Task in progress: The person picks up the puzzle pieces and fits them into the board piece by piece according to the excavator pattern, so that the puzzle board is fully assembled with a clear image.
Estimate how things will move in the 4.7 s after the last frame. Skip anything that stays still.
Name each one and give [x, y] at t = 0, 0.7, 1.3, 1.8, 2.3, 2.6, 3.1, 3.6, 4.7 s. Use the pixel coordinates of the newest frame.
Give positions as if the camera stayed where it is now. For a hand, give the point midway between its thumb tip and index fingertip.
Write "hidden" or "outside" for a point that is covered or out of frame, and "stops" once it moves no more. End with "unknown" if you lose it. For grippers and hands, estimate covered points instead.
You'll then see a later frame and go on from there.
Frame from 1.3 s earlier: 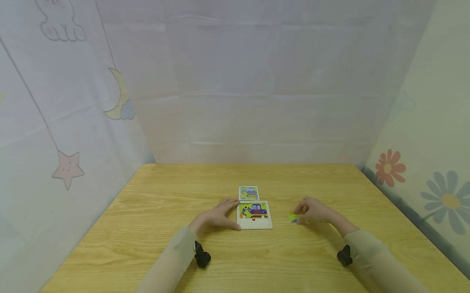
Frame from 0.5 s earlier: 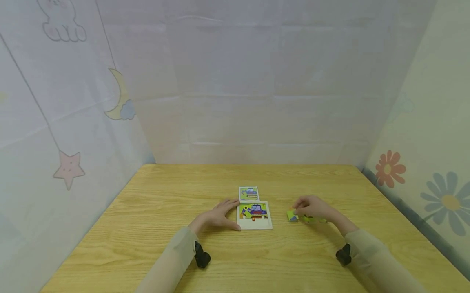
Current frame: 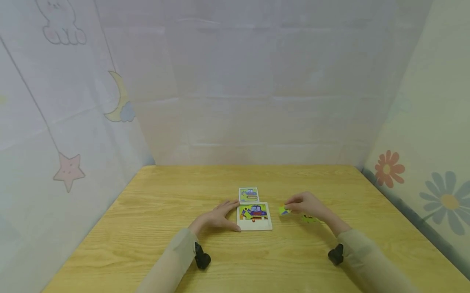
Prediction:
green puzzle piece with blue corner: [283, 212] [266, 206] [249, 212] [246, 220] stops
right hand: [279, 206] [264, 205] [246, 211] [241, 218] [240, 219] [239, 219] [241, 214] [244, 222] [246, 219]

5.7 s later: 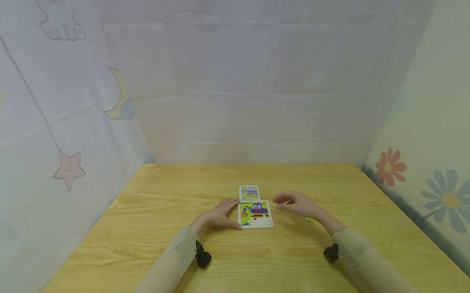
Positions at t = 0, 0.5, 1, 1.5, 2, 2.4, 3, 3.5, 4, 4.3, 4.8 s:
green puzzle piece with red track curve: [308, 219] [308, 219] [308, 219] [308, 219] [308, 219] [309, 217] [310, 216] [308, 215] [306, 214] [298, 210] [284, 210]
right hand: [268, 203] [281, 201] [290, 205] [297, 207] [300, 211] [304, 217] [306, 218] [305, 217] [301, 211] [295, 207] [281, 207]

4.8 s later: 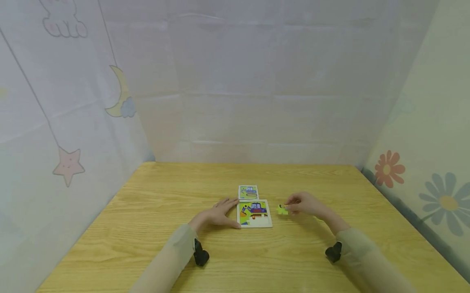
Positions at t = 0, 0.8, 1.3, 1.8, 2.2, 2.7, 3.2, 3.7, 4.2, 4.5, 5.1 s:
green puzzle piece with red track curve: [283, 210] [259, 214] [253, 218] stops
right hand: [280, 207] [256, 211] [250, 217] [250, 217] [249, 217] [250, 214] [262, 205] [278, 205] [298, 205] [309, 210] [318, 219]

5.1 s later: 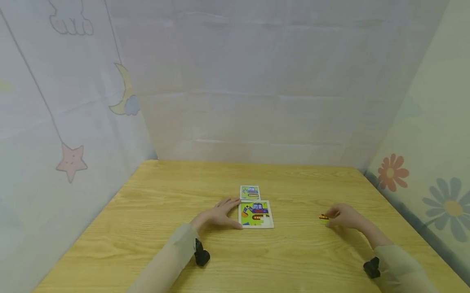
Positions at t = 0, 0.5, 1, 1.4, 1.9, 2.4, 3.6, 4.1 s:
green puzzle piece with red-orange stripes: [325, 218] [324, 218] [317, 214] [300, 209] [286, 208] [273, 212] [265, 220] [264, 220]
right hand: [319, 221] [320, 222] [313, 213] [298, 208] [283, 207] [270, 209] [261, 217] [260, 218]

